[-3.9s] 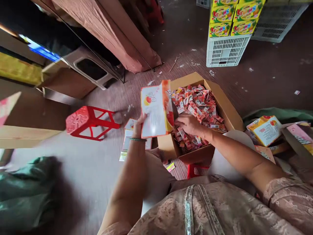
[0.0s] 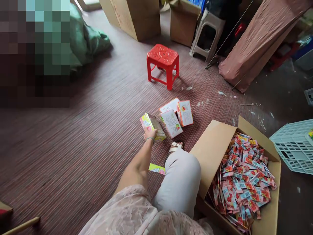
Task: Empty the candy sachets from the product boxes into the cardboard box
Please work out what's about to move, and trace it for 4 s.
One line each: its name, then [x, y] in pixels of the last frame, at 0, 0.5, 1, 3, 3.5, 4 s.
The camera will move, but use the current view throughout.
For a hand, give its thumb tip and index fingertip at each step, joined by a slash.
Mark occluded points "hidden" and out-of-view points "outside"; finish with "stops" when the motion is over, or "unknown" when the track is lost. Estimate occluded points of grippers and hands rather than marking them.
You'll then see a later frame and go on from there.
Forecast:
green and pink candy box: [153, 127] [227, 124] [227, 200] hidden hidden [273, 186]
left hand: [157, 130]/[147, 127] [216, 149]/[222, 121] [221, 209]/[227, 188] unknown

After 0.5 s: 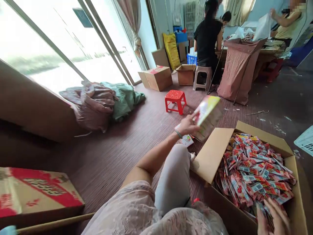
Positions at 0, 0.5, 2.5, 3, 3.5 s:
green and pink candy box: [207, 117] [236, 191] hidden hidden [266, 162]
left hand: [205, 134]/[207, 117] [228, 194]/[233, 177] unknown
right hand: [255, 202]/[269, 196] [237, 198]/[231, 190] unknown

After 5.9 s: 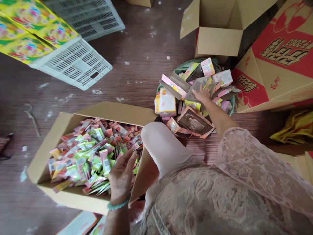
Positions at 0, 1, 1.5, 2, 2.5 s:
orange grapefruit candy box: [195, 122] [188, 121] [191, 121] [187, 124] [187, 122]
left hand: [135, 154]/[133, 150] [147, 167]/[135, 164] [147, 168]/[135, 164] stops
right hand: [193, 89]/[203, 83] [192, 133]/[192, 122] [175, 135]/[176, 127] [174, 141]/[174, 126] [171, 135]/[173, 120]

